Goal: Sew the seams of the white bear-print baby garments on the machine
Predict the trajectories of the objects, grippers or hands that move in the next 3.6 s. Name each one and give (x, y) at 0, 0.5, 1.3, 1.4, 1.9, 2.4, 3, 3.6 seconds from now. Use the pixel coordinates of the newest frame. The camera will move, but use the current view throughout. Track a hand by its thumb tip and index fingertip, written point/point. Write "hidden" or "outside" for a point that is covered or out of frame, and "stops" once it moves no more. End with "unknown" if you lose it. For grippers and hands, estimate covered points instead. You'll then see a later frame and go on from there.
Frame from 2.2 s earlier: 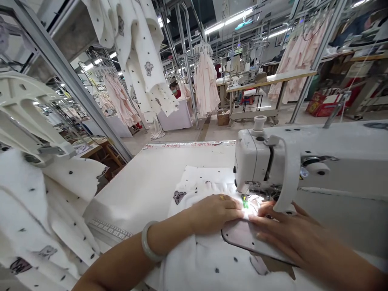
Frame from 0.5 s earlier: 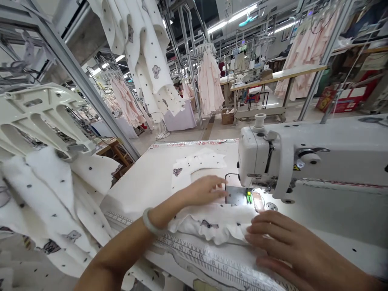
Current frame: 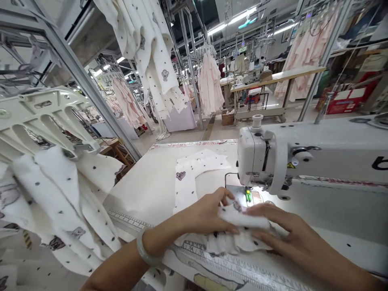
small white bear-print bodice with ruffles: (209, 214) (217, 230) (212, 223) (213, 219) (213, 217) (213, 215) (215, 210) (216, 202)
left hand: (239, 238)/(233, 202) (204, 230)/(179, 210) (245, 226)/(258, 222) (243, 227)/(258, 224) (240, 218)/(248, 208) (240, 216)/(249, 205) (240, 214)/(247, 204) (238, 208)/(248, 206)
right hand: (253, 229)/(241, 213) (259, 222)/(244, 230) (259, 226)/(251, 225) (263, 218)/(253, 215) (260, 216)/(246, 206) unknown

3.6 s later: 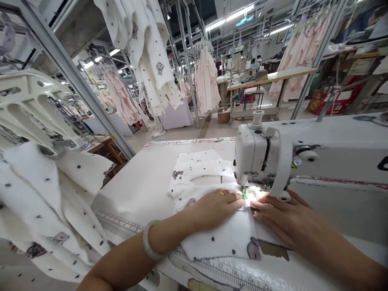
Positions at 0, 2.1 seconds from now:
small white bear-print bodice with ruffles: (212, 202) (212, 234)
left hand: (234, 208)/(244, 205) (240, 264)/(229, 232)
right hand: (258, 216)/(250, 209) (251, 220)/(248, 216)

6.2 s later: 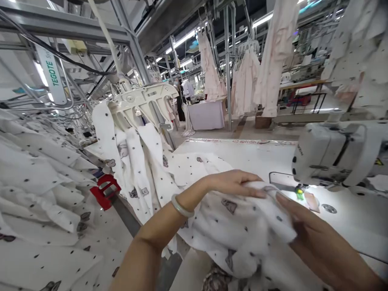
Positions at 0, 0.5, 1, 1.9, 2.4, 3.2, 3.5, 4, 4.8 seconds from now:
large white bear-print garment: (233, 226) (246, 211) (243, 223) (245, 209) (246, 209) (248, 213) (246, 215) (248, 215) (246, 207)
left hand: (271, 202)/(264, 198) (257, 140)/(249, 141) (279, 183)/(281, 178) (295, 204)/(290, 203) (295, 202)/(292, 203) (295, 204)/(288, 201) (295, 203)/(291, 202) (289, 193)/(288, 196) (285, 217)/(289, 220)

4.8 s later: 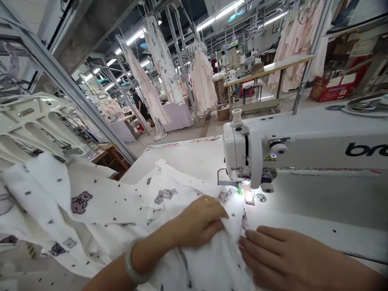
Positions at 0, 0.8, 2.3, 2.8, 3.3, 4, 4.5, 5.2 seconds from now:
large white bear-print garment: (185, 226) (190, 224) (183, 217) (182, 215) stops
left hand: (222, 224)/(226, 226) (232, 233)/(245, 234) (240, 230)/(242, 221) (229, 214)/(233, 207) (229, 212)/(240, 207) (229, 221)/(242, 217) (230, 210)/(240, 208) (235, 216)/(246, 212)
right hand: (259, 269)/(241, 259) (257, 257)/(260, 273) (256, 257)/(248, 267) (257, 249)/(249, 246) (246, 223)/(245, 234) (257, 234)/(254, 248) (253, 227)/(253, 231) (256, 219)/(253, 223)

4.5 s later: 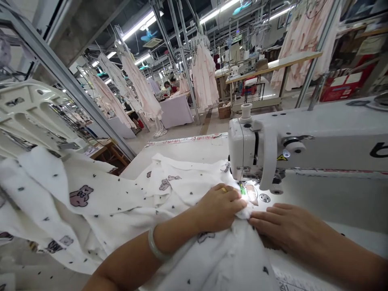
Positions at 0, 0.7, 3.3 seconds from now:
large white bear-print garment: (182, 210) (183, 211) (166, 238)
left hand: (233, 210)/(244, 208) (239, 216)/(250, 213) outside
right hand: (258, 229)/(257, 232) (261, 220)/(257, 224) unknown

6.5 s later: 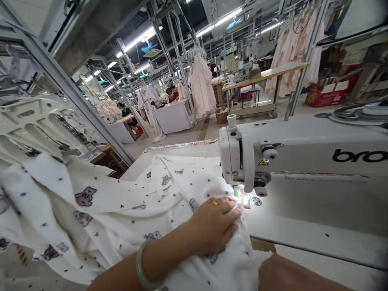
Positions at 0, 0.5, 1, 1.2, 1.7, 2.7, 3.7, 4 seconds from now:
left hand: (238, 225)/(242, 212) (231, 212)/(237, 205) (232, 215)/(240, 210) (229, 206)/(234, 205) (213, 203)/(214, 203) (215, 196)/(230, 194) (234, 210)/(238, 205) (225, 204)/(220, 200)

